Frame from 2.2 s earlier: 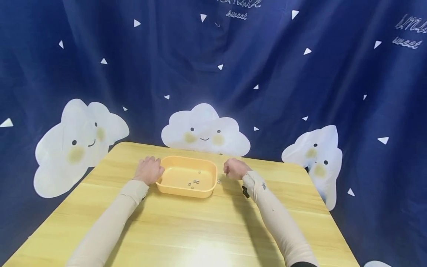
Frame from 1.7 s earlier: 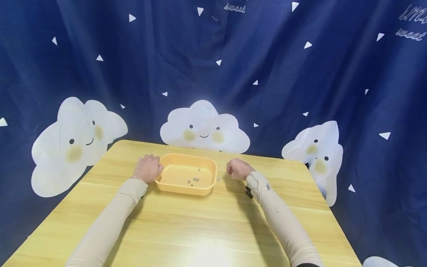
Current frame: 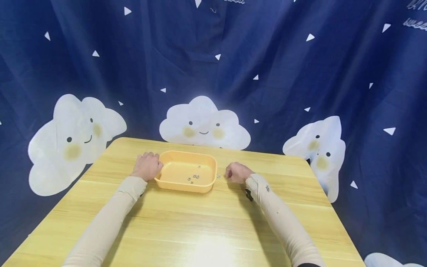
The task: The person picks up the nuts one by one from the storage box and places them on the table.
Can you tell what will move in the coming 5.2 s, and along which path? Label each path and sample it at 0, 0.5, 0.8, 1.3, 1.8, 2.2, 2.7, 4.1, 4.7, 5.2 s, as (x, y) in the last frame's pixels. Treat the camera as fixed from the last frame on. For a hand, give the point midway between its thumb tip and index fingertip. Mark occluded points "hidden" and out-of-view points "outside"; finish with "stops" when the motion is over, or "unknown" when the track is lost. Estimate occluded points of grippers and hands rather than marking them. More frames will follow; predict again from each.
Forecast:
right hand: (227, 180) (222, 178) (221, 178) (221, 178) (222, 178) (222, 178) (223, 178) (222, 169) (204, 164) (197, 173)

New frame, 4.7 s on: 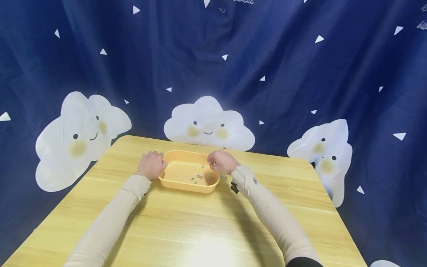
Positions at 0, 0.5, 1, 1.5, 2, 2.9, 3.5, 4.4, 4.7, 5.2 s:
small silver hex nut: (201, 177) (201, 177) (201, 177) (201, 177) (201, 177) (200, 176) (200, 176) (204, 174) (206, 173) (210, 170)
right hand: (209, 164) (201, 173) (203, 178) (203, 179) (199, 179) (202, 180) (200, 180) (202, 178) (204, 175) (208, 173)

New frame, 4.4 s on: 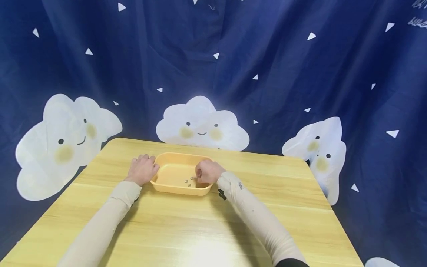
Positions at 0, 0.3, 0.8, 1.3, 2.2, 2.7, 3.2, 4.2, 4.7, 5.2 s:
small silver hex nut: (197, 177) (199, 175) (204, 172) (207, 172) (214, 170) (219, 171) (222, 174) (223, 178) stops
right hand: (196, 180) (198, 177) (202, 175) (206, 173) (213, 172) (218, 174) (221, 177) (222, 182) stops

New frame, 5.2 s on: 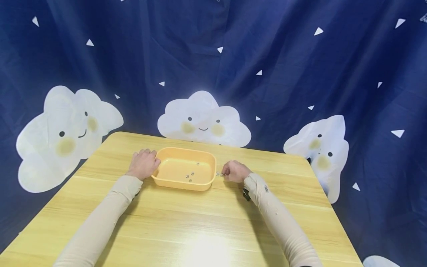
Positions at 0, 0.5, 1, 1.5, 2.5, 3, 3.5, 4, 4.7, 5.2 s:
right hand: (223, 178) (223, 178) (228, 177) (233, 166) (209, 159) (201, 165) (198, 168) (198, 171) stops

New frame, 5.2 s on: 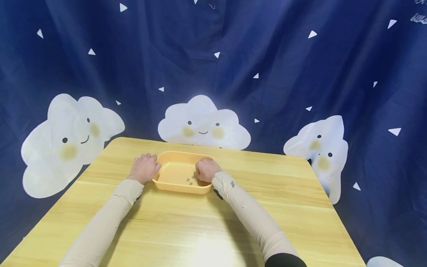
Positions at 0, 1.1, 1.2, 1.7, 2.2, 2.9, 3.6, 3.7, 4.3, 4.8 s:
small silver hex nut: (197, 168) (197, 170) (198, 170) (204, 168) (211, 168) (223, 170) (228, 175) stops
right hand: (197, 176) (196, 177) (196, 177) (202, 174) (212, 171) (226, 172) (229, 179) stops

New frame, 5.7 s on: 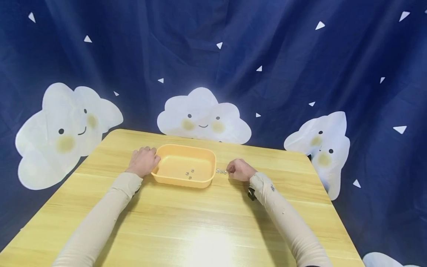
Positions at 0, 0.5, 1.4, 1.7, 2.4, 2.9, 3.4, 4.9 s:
right hand: (228, 175) (228, 174) (227, 174) (229, 174) (206, 158) (189, 176) (188, 180) (187, 173)

